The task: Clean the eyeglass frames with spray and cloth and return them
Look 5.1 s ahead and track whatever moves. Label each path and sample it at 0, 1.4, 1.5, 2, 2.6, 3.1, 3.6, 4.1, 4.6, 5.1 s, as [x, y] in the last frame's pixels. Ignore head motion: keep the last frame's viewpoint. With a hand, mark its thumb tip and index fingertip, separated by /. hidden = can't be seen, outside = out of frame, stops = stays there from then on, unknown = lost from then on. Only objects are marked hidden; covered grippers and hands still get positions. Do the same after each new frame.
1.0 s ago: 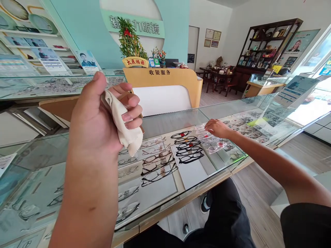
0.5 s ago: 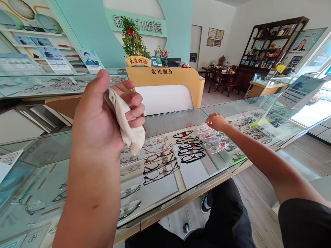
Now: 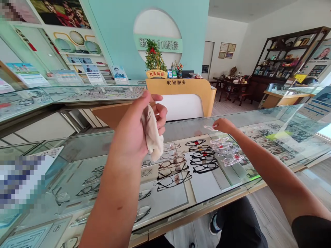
cream cleaning cloth: [153, 134] [183, 116] [182, 117] [183, 117] [179, 108] [155, 100] [188, 108] [196, 105] [163, 140] [137, 166]
clear pink eyeglasses: [211, 129] [175, 112] [175, 112] [177, 111] [177, 113] [177, 114] [185, 104] [197, 98] [214, 91] [210, 94]
left hand: [159, 85]/[162, 101] [170, 114]/[171, 111] [170, 115]/[171, 111] [173, 113]/[173, 111] [166, 112]/[170, 110] [147, 104]/[150, 96] [173, 119]/[181, 115] [181, 120]/[180, 118] [139, 118]/[140, 126] [148, 153]/[138, 151]
right hand: [213, 127]/[213, 127] [183, 116]/[172, 115] [182, 115]/[172, 115] [179, 113]/[181, 116] [179, 117]/[182, 116] [180, 117]/[181, 117] [190, 107]/[191, 110] [200, 99]/[198, 103] [218, 88]/[203, 99] [212, 96]/[209, 100]

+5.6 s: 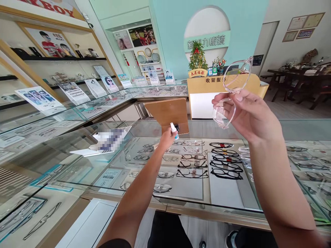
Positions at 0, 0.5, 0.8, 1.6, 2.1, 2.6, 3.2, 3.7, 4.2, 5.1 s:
cream cleaning cloth: [158, 147] [158, 147] [158, 147] [158, 147] [158, 147] [158, 147] [158, 147] [158, 147] [163, 148] [193, 125]
clear pink eyeglasses: [231, 94] [226, 94] [213, 100] [199, 113] [206, 107] [209, 104] [211, 104] [210, 104] [210, 104] [213, 102]
small white spray bottle: [174, 132] [191, 98] [170, 100] [168, 105] [173, 106] [181, 105] [171, 128] [172, 133] stops
left hand: [177, 131]/[175, 131] [195, 102]/[197, 99] [174, 91]/[191, 115] [190, 101]/[188, 118] [191, 102]/[190, 121] [196, 108]/[192, 122] [176, 130]/[174, 127] [176, 131]/[174, 129] [171, 141]/[169, 140] [192, 102]/[186, 107]
right hand: [231, 97]/[231, 102] [227, 95]/[227, 100] [213, 102]/[214, 106] [198, 114]/[200, 117] [205, 107]/[207, 110] [209, 102]/[211, 107] [212, 100]/[213, 104] [211, 102]/[213, 105] [211, 102]/[212, 105] [215, 97]/[216, 102]

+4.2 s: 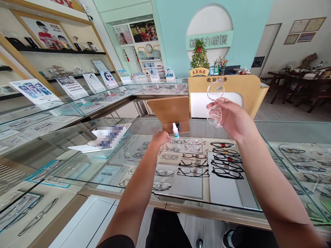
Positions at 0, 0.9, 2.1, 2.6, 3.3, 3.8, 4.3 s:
cream cleaning cloth: [165, 146] [208, 124] [198, 112] [215, 117] [213, 124] [215, 128] [216, 127]
clear pink eyeglasses: [215, 103] [219, 100] [217, 101] [229, 95] [218, 96] stops
left hand: [172, 139]/[169, 138] [197, 100]/[190, 105] [190, 94]/[185, 101] [209, 104]/[207, 113] [213, 111]/[208, 115] [221, 116]/[214, 116] [224, 116]/[218, 109]
right hand: [216, 101]/[217, 104] [221, 96]/[222, 101] [216, 99]/[216, 103] [223, 95]/[224, 100] [219, 103]/[219, 105] [216, 103]/[216, 105] [219, 102]/[219, 105]

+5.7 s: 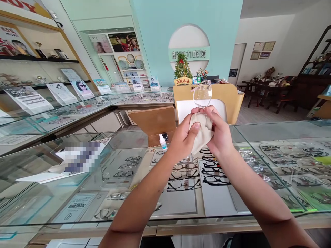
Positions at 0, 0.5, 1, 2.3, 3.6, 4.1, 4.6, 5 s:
cream cleaning cloth: [201, 132] [196, 132] [183, 127] [181, 129] [169, 121] [177, 131] [157, 124] [158, 122]
clear pink eyeglasses: [202, 108] [201, 108] [192, 124] [190, 124] [205, 123] [205, 129] [189, 106] [190, 102]
left hand: [202, 121]/[204, 117] [195, 114]/[196, 125] [179, 108]/[182, 121] [181, 113]/[181, 123] [184, 118]/[180, 114] [205, 139]/[190, 111] [181, 116]/[156, 97] [181, 116]/[157, 94]
right hand: [204, 108]/[205, 117] [202, 110]/[203, 115] [191, 125]/[195, 130] [190, 126]/[192, 131] [209, 119]/[209, 128] [208, 127]/[212, 134] [205, 121]/[218, 97] [207, 116]/[218, 94]

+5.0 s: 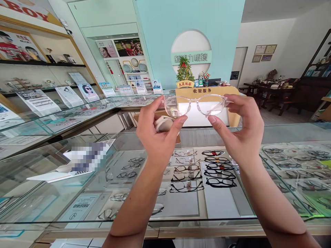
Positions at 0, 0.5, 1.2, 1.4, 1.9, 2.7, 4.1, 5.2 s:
cream cleaning cloth: [164, 124] [167, 127] [172, 124] [173, 125] [170, 126] [173, 124] [176, 127] [186, 141]
clear pink eyeglasses: [194, 105] [196, 106] [198, 106] [197, 106] [195, 107] [194, 107] [197, 109] [204, 109]
left hand: [186, 118]/[164, 98] [186, 118]/[164, 99] [187, 117]/[172, 99] [187, 116]/[170, 100] [189, 118]/[165, 102] [187, 116]/[170, 98] [192, 119]/[170, 101] [190, 113]/[198, 121]
right hand: [211, 118]/[221, 98] [211, 117]/[217, 99] [211, 117]/[221, 98] [211, 117]/[221, 98] [209, 118]/[215, 99] [208, 118]/[218, 99] [226, 106]/[221, 107] [203, 123]/[201, 119]

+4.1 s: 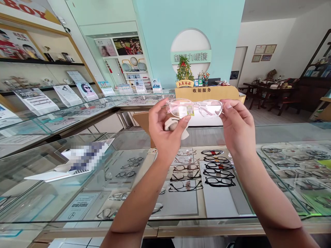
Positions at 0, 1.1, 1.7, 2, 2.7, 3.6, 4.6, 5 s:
cream cleaning cloth: [174, 126] [185, 141] [189, 140] [178, 132] [180, 136] [177, 140] [178, 136] [181, 134]
clear pink eyeglasses: [195, 108] [203, 108] [218, 103] [229, 120] [238, 150] [235, 151] hidden hidden
black eyeglasses: [219, 182] [219, 182] [219, 182] [219, 182] [219, 182] [213, 175] [188, 116] [193, 116]
left hand: [190, 118]/[168, 100] [189, 112]/[197, 121] [191, 108]/[199, 123] [182, 104]/[186, 114] [189, 111]/[190, 117] [186, 117]/[185, 127] [190, 119]/[190, 122] [193, 120]/[190, 121]
right hand: [225, 105]/[220, 106] [202, 123]/[200, 119] [215, 116]/[215, 115] [233, 129]/[233, 127] [239, 146]/[237, 149] [225, 174]/[221, 177] [199, 124]/[187, 118] [198, 120]/[193, 118]

